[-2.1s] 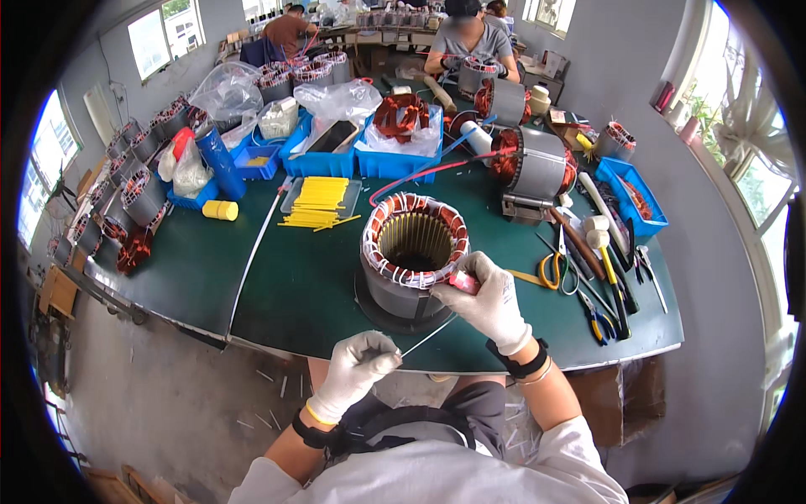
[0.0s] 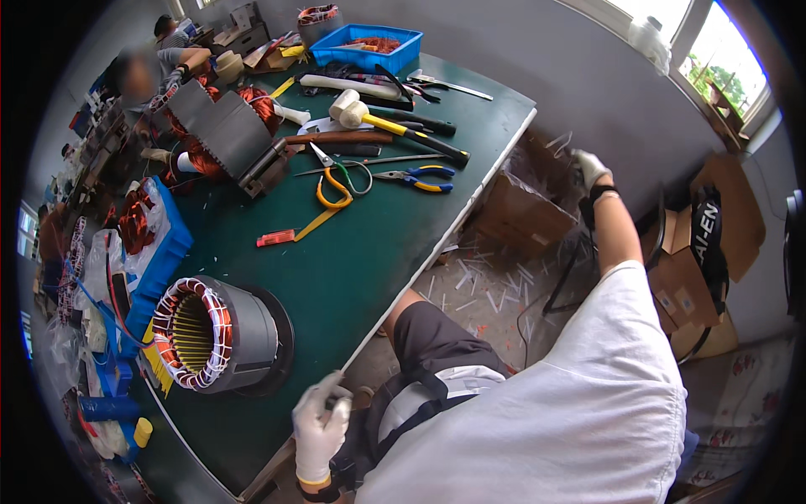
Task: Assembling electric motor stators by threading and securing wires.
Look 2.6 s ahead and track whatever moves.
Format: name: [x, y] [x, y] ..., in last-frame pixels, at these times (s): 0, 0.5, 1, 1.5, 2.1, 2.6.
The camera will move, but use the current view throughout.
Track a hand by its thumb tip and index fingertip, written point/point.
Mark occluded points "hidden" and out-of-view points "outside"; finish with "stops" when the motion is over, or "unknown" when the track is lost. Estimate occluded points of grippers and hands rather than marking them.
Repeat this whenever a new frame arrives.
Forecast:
left hand: [341, 403]/[335, 376] [221, 377]/[198, 373] [197, 407]/[147, 407] [238, 384]/[190, 368] [191, 362]/[176, 362] [145, 371]/[136, 363]
right hand: [579, 148]/[574, 155] [459, 252]/[428, 261] [379, 318]/[363, 319] [356, 357]/[339, 360] [348, 364]/[335, 368] [393, 296]/[377, 289]

